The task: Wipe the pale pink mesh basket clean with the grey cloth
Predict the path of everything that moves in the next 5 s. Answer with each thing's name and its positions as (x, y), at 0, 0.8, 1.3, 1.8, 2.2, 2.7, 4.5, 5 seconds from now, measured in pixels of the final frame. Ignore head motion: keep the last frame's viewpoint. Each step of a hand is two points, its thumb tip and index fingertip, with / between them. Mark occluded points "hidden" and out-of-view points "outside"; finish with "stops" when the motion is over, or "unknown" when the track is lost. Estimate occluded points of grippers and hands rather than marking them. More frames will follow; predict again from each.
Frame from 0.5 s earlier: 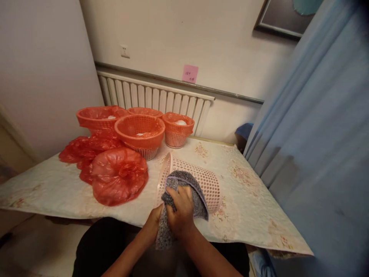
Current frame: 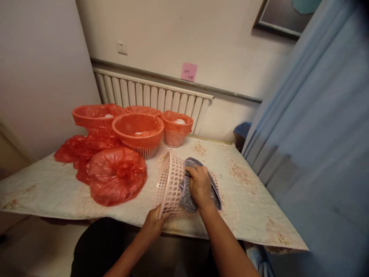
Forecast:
grey cloth: (197, 187) (180, 202) (182, 190) (206, 184) (207, 198) (177, 196) (186, 187) (212, 199)
left hand: (170, 211)/(174, 207) (168, 216)/(172, 217) (170, 215)/(172, 214) (172, 203)/(176, 197) (172, 202)/(176, 195) (167, 211)/(170, 215) (172, 209)/(176, 204) (171, 207)/(175, 202)
right hand: (194, 174)/(185, 168) (177, 206)/(168, 192) (177, 186)/(169, 175) (204, 177)/(197, 169) (209, 195)/(204, 184) (174, 192)/(166, 180) (184, 178)/(177, 168) (216, 192)/(212, 182)

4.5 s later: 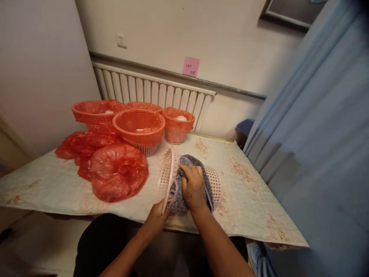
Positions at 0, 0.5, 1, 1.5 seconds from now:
grey cloth: (189, 185) (214, 197) (179, 198) (182, 193)
right hand: (187, 176)/(179, 165) (219, 190)/(215, 180) (176, 195)/(169, 182) (180, 185)/(173, 173)

